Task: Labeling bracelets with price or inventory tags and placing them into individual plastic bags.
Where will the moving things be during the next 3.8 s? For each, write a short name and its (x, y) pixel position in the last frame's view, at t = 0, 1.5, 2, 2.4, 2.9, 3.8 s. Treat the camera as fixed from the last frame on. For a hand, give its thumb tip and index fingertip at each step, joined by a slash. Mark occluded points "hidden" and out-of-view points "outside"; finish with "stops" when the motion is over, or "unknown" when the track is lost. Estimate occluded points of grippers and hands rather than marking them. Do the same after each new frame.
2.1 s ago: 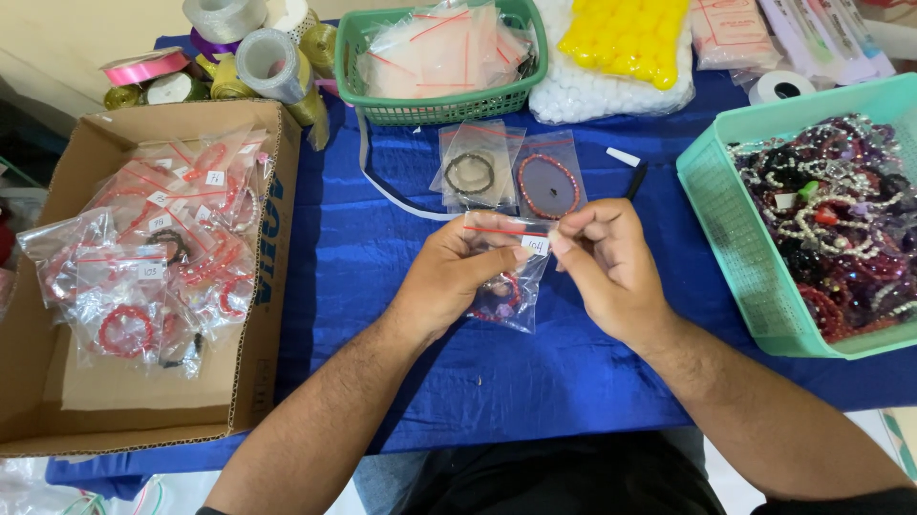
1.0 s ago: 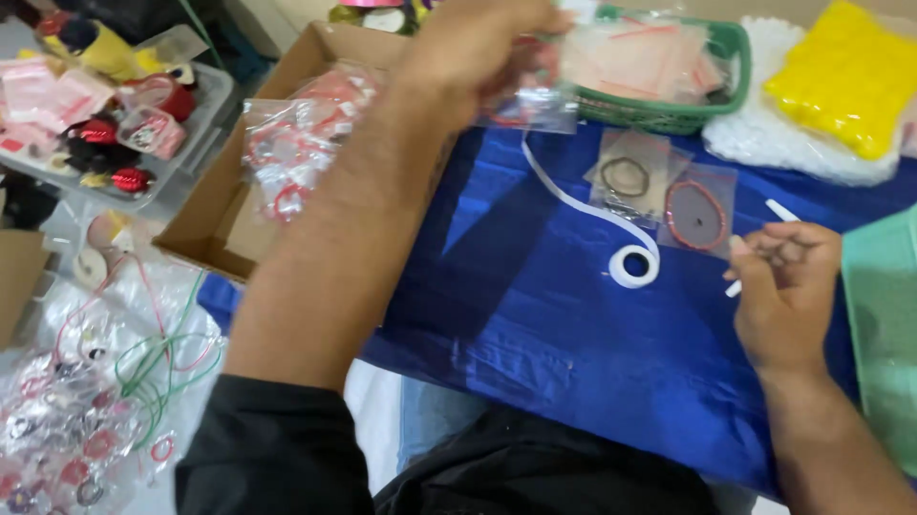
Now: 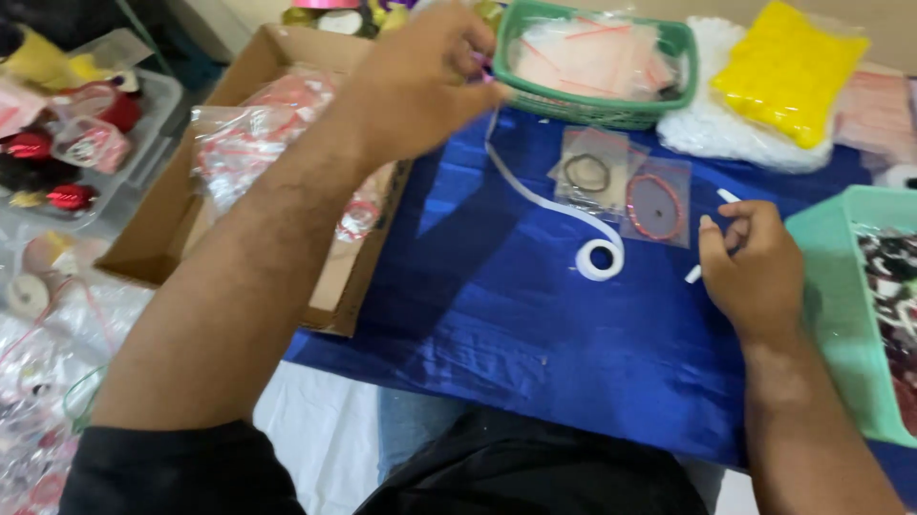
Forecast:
black marker with white end: (712, 257) (656, 262) (670, 247) (721, 284) (695, 293) (691, 295)
left hand: (497, 83)/(466, 20) (600, 277)/(613, 253) (606, 276)/(617, 252) stops
right hand: (708, 221)/(729, 219) (632, 279)/(641, 261) (659, 280)/(660, 240) (685, 256)/(666, 244) (635, 274)/(642, 264) (629, 275)/(641, 263)

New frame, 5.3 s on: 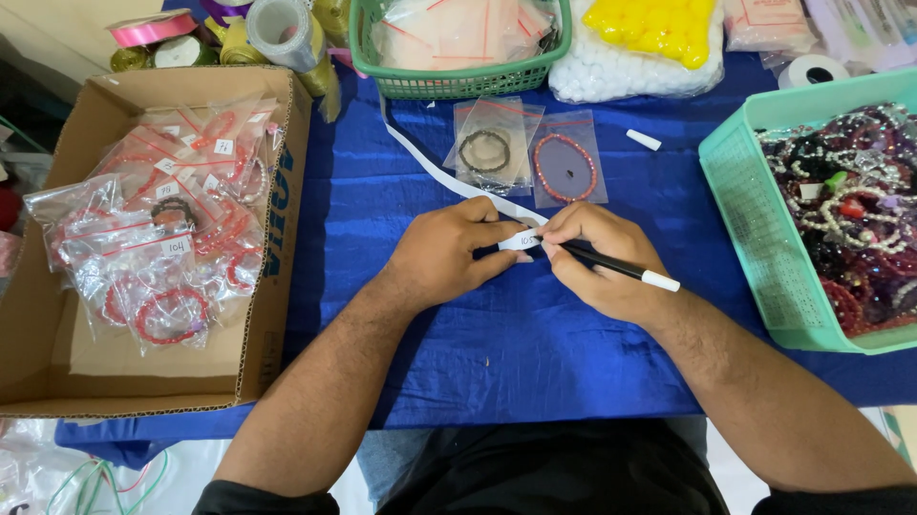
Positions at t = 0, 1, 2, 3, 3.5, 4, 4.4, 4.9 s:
clear bag with large red bead bracelet: (566, 160) (566, 160) (566, 160) (566, 160) (563, 161) (579, 163) (541, 175) (507, 244)
black marker with white end: (608, 262) (624, 200) (643, 176) stops
small white numbered sticker: (526, 239) (525, 237) (527, 234) (525, 227) (581, 140) (578, 142) (560, 178) (535, 230)
left hand: (519, 263)/(528, 233) (521, 261)/(529, 226) (518, 261)/(518, 229) (518, 256)/(514, 225) (519, 283)/(510, 245) (527, 261)/(504, 247) (493, 199)/(513, 194) (502, 210)/(522, 205)
right hand: (550, 251)/(554, 240) (641, 194)/(648, 151) (528, 251)/(539, 222) (536, 241)/(542, 233) (578, 196)/(588, 155) (580, 198)/(583, 155) (560, 228)/(579, 198) (548, 251)/(558, 233)

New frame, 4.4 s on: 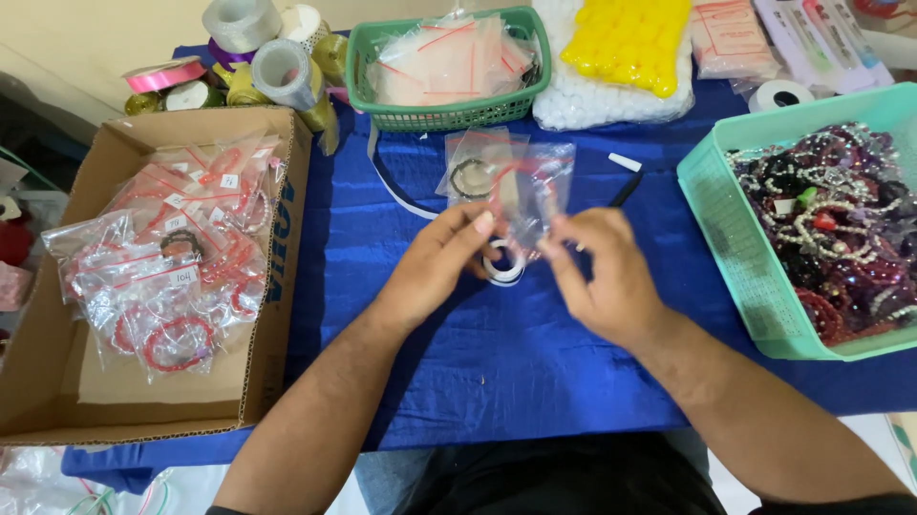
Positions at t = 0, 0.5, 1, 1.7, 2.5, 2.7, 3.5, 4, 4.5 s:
clear bag with large red bead bracelet: (527, 197) (497, 263) (503, 270) (509, 269) (511, 273) (511, 272) (502, 277) (467, 280) (173, 285)
small white numbered sticker: (547, 200) (524, 249) (530, 244) (536, 241) (540, 240) (538, 241) (531, 251) (491, 236) hidden
left hand: (484, 221)/(502, 216) (492, 231)/(511, 226) (503, 238)/(524, 228) (504, 234)/(529, 237) (509, 248)/(523, 229) (513, 250)/(523, 232) (516, 258)/(516, 225) (481, 243)/(479, 213) (186, 262)/(193, 231)
right hand: (548, 246)/(563, 218) (537, 268)/(546, 252) (547, 249)/(547, 245) (548, 245)/(571, 229) (539, 248)/(544, 254) (546, 241)/(544, 252) (550, 241)/(537, 261) (572, 230)/(561, 242) (592, 214)/(585, 230)

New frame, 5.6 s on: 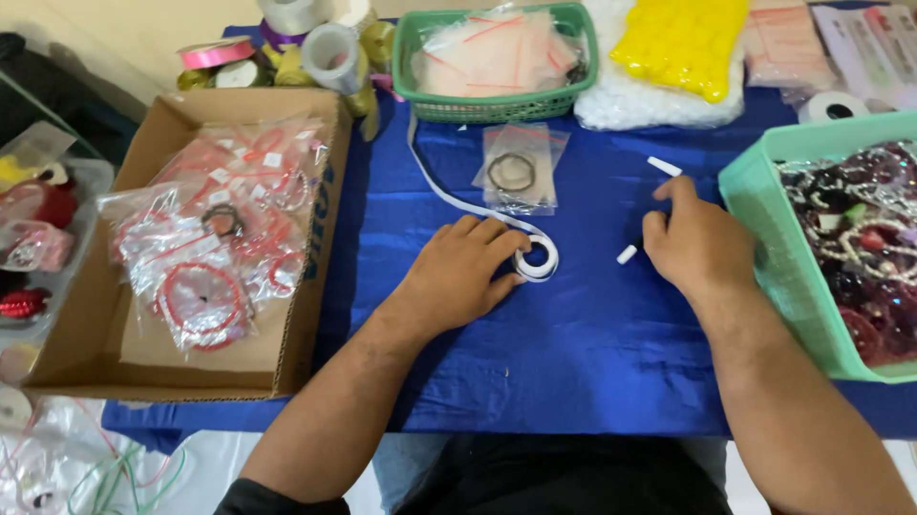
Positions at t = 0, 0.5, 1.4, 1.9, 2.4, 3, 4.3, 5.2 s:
black marker with white end: (638, 246) (573, 216) (579, 218) (571, 217) (629, 246) (630, 287) stops
left hand: (519, 284)/(525, 246) (532, 280)/(529, 258) (533, 271)/(537, 243) (538, 268)/(544, 238) (541, 268)/(550, 238) (536, 279)/(546, 246) (536, 277)/(551, 242) (536, 276)/(549, 240)
right hand: (655, 213)/(674, 196) (587, 247)/(576, 229) (570, 271)/(574, 241) (567, 267)/(570, 242) (592, 263)/(610, 220) (576, 273)/(572, 260) (576, 272)/(575, 264) (578, 269)/(581, 260)

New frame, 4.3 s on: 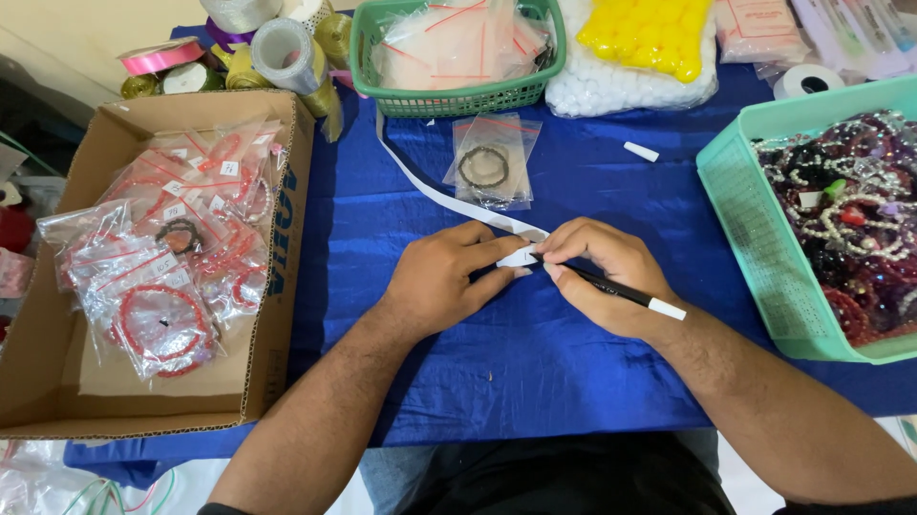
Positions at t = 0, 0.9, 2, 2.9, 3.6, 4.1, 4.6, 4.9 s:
black marker with white end: (609, 286) (613, 283) (634, 211) (654, 196) stops
left hand: (515, 277)/(528, 241) (515, 276)/(525, 238) (513, 279)/(524, 247) (511, 274)/(519, 242) (513, 272)/(514, 243) stops
right hand: (555, 270)/(554, 262) (557, 265)/(560, 257) (622, 190)/(636, 164) (523, 274)/(541, 241) (527, 260)/(536, 239) (524, 263)/(529, 234) (526, 263)/(537, 227) (529, 257)/(533, 237)

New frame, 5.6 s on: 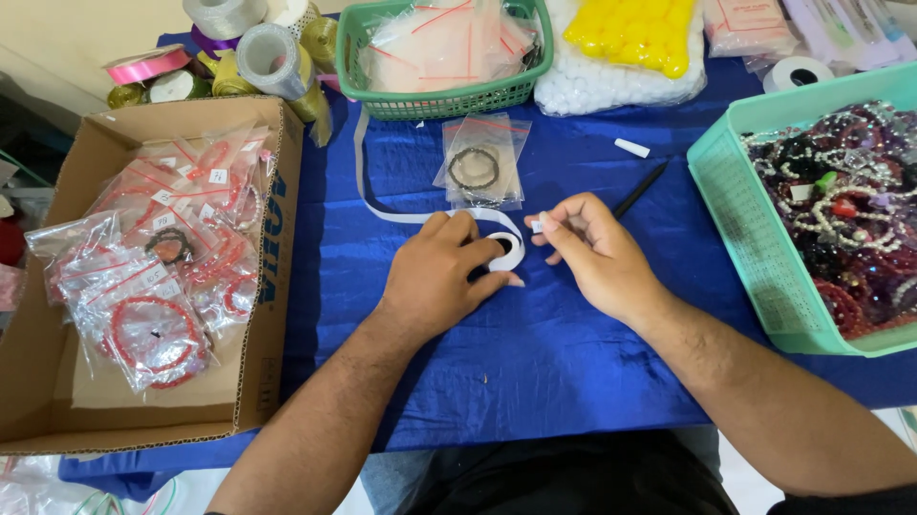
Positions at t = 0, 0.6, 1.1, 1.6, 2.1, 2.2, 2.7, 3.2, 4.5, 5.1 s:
clear bag with dark bracelet: (479, 164) (482, 162) (503, 209) (521, 241) (526, 245) (525, 246) (533, 246) (538, 250) (151, 328) (151, 328)
black marker with white end: (635, 196) (635, 196) (635, 196) (635, 196) (635, 196) (635, 196) (635, 196) (635, 196) (635, 196) (597, 250)
small white numbered sticker: (537, 225) (542, 219) (559, 217) (551, 213) (553, 213) (552, 213) (559, 213) (564, 216) (161, 284) (161, 284)
left hand: (513, 286)/(501, 255) (482, 209)/(484, 184) (443, 190)/(458, 187) (494, 222)/(478, 218) (500, 230)/(482, 220) (501, 230)/(482, 218) (501, 233)/(487, 220) (513, 246)/(493, 222) (345, 271)/(310, 242) (497, 294)/(498, 266)
right hand: (548, 226)/(546, 225) (547, 226)/(551, 217) (578, 215)/(573, 210) (575, 210)/(569, 208) (571, 213)/(575, 208) (568, 213)/(574, 209) (574, 209)/(595, 195) (562, 220)/(595, 190) (637, 191)/(675, 166) (621, 191)/(649, 192)

